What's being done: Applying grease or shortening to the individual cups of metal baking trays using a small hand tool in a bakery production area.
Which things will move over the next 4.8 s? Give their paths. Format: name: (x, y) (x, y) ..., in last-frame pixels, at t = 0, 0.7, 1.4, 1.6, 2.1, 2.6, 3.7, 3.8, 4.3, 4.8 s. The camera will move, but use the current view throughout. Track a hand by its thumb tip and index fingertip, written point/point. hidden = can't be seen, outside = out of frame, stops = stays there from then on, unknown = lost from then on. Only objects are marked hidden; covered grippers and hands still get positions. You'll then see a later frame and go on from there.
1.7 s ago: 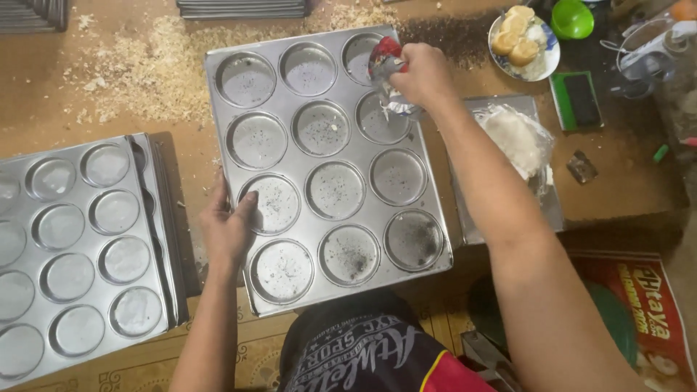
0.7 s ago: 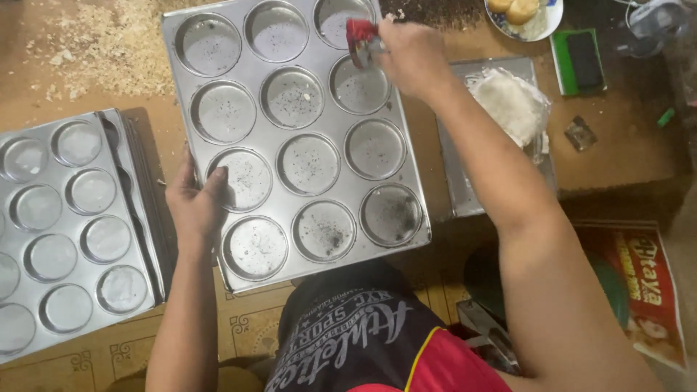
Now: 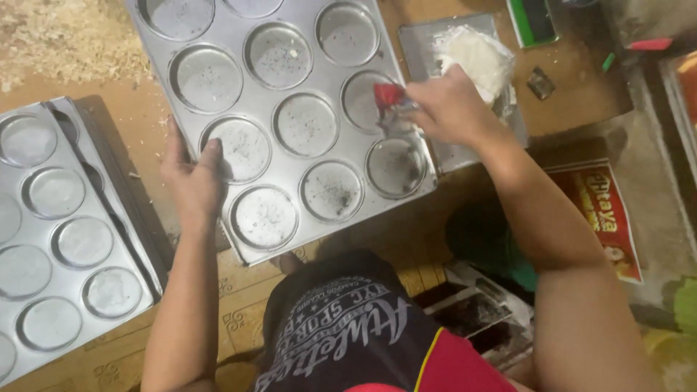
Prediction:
crumpled red and gray rag: (391, 105) (400, 105) (416, 109) (376, 144) (374, 196) (399, 190) (407, 115) (403, 109) (410, 191) (411, 200)
left hand: (214, 139)/(170, 119) (217, 139)/(176, 112) (216, 140)/(174, 114) (213, 140)/(171, 111) (217, 141)/(175, 114) (221, 140)/(189, 105) (221, 141)/(188, 108) (219, 139)/(184, 109) (217, 138)/(177, 107) (218, 137)/(177, 108)
right hand: (396, 114)/(406, 112) (414, 109)/(420, 103) (431, 112)/(433, 118) (388, 160)/(391, 156) (385, 204)/(396, 198) (408, 199)/(415, 193) (413, 123)/(421, 122) (410, 118)/(416, 114) (417, 208)/(425, 219) (420, 215)/(427, 213)

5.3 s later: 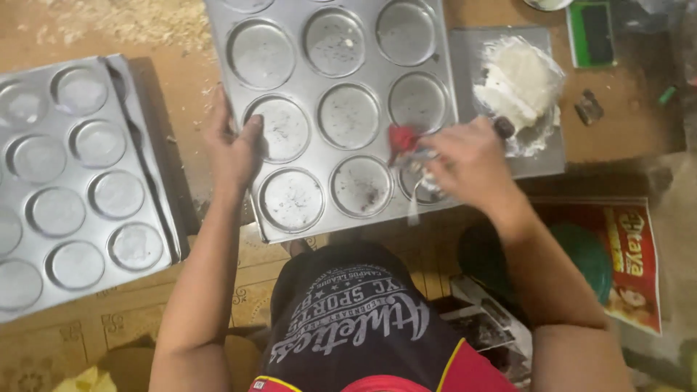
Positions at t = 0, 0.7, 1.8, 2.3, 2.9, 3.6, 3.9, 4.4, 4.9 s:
stained metal 12-cup baking tray: (342, 81) (340, 77) hidden hidden (367, 72) (347, 81) (342, 87) (346, 83) (348, 84)
crumpled red and gray rag: (407, 150) (322, 170) (467, 129) (453, 135) stops
small dark greasing pad: (503, 127) (503, 127) (503, 127) (510, 123) (535, 92) (420, 118) (426, 105) outside outside
right hand: (418, 162)/(419, 157) (353, 169)/(344, 162) (470, 119)/(464, 122) (492, 131)/(511, 118) (528, 91)/(535, 91) (421, 125)/(415, 109) (413, 105)/(405, 95) outside outside

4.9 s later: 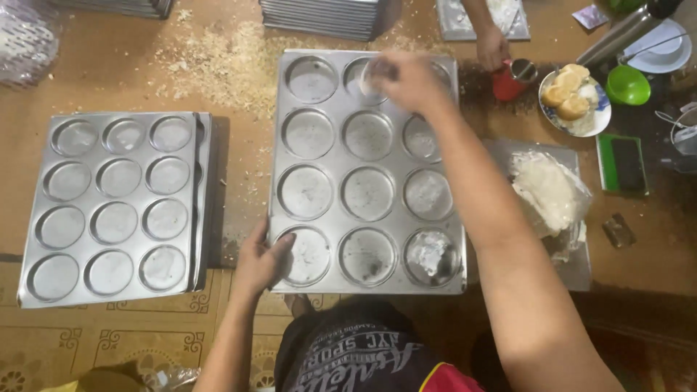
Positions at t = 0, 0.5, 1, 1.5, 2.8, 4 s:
stained metal 12-cup baking tray: (368, 163) (357, 157) (368, 157) (380, 160) (360, 158) (287, 169)
small dark greasing pad: (378, 74) (289, 98) (357, 114) (561, 215) (295, 198) (387, 238)
left hand: (292, 234)/(278, 209) (280, 235)/(263, 202) (293, 231)/(270, 203) (313, 236)/(303, 196) (266, 231)/(265, 207) (195, 203)/(186, 199)
right hand: (377, 76)/(376, 65) (291, 122)/(288, 112) (353, 133)/(348, 119) (548, 209)/(552, 208) (293, 201)/(292, 189) (386, 256)/(385, 233)

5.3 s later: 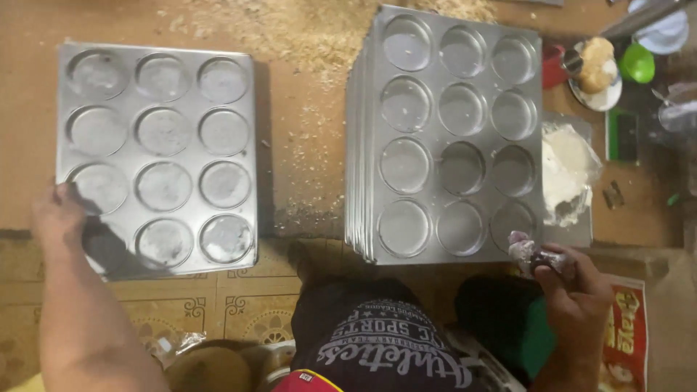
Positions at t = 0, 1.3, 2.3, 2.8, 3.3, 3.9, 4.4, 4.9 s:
clean metal 12-cup baking tray: (461, 137) (364, 126) (429, 105) (413, 104) (423, 114) (422, 113) (382, 121) (378, 136)
crumpled red and gray rag: hidden hidden (413, 200) (436, 207) (392, 254) (438, 120) (520, 132) (499, 110)
small dark greasing pad: (536, 257) (553, 206) stops
left hand: (63, 182)/(63, 176) (453, 168)/(409, 136) (393, 150)/(353, 124) (401, 159)/(354, 132) (402, 157)/(363, 123) (396, 160)/(363, 122) (408, 148)/(379, 116) (416, 157)/(389, 122)
right hand: (541, 268)/(550, 249) (489, 192)/(489, 183) (402, 195)/(414, 193) (422, 200)/(429, 200) (405, 249)/(400, 246) (441, 133)/(441, 124) (507, 140)/(503, 132) (489, 113)/(493, 103)

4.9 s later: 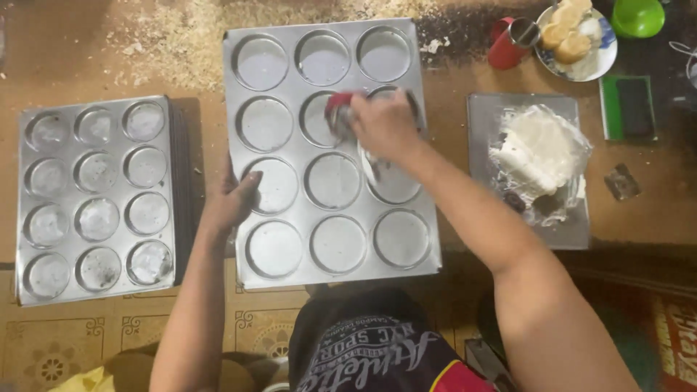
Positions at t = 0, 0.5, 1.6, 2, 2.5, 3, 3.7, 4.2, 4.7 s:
clean metal 12-cup baking tray: (329, 149) (316, 146) (329, 147) (323, 146) (325, 150) (252, 157) (160, 159) (205, 153) (235, 150)
crumpled red and gray rag: (341, 115) (212, 58) (322, 72) (254, 124) (285, 96) (390, 131) (484, 182) (425, 190) (425, 190)
small dark greasing pad: (514, 203) (514, 203) (514, 203) (514, 203) (514, 203) hidden hidden (514, 196) (496, 162)
left hand: (262, 176)/(237, 145) (241, 172)/(219, 145) (254, 168)/(235, 144) (249, 171)/(236, 147) (252, 174)/(233, 152) (156, 163)/(139, 134) (113, 143)/(97, 111) unknown
right hand: (363, 117)/(361, 106) (234, 48)/(232, 47) (341, 85)/(327, 73) (272, 128)/(273, 121) (295, 94)/(320, 99) (404, 143)/(413, 135) (476, 188)/(484, 183) (490, 200)/(507, 190) (493, 159)/(497, 151)

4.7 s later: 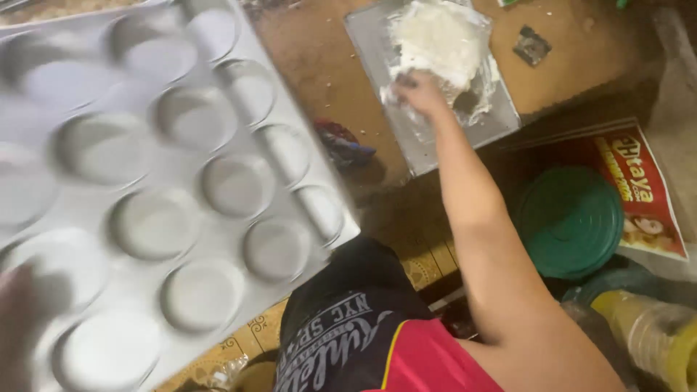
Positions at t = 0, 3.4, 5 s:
right hand: (398, 83)/(401, 73) outside outside

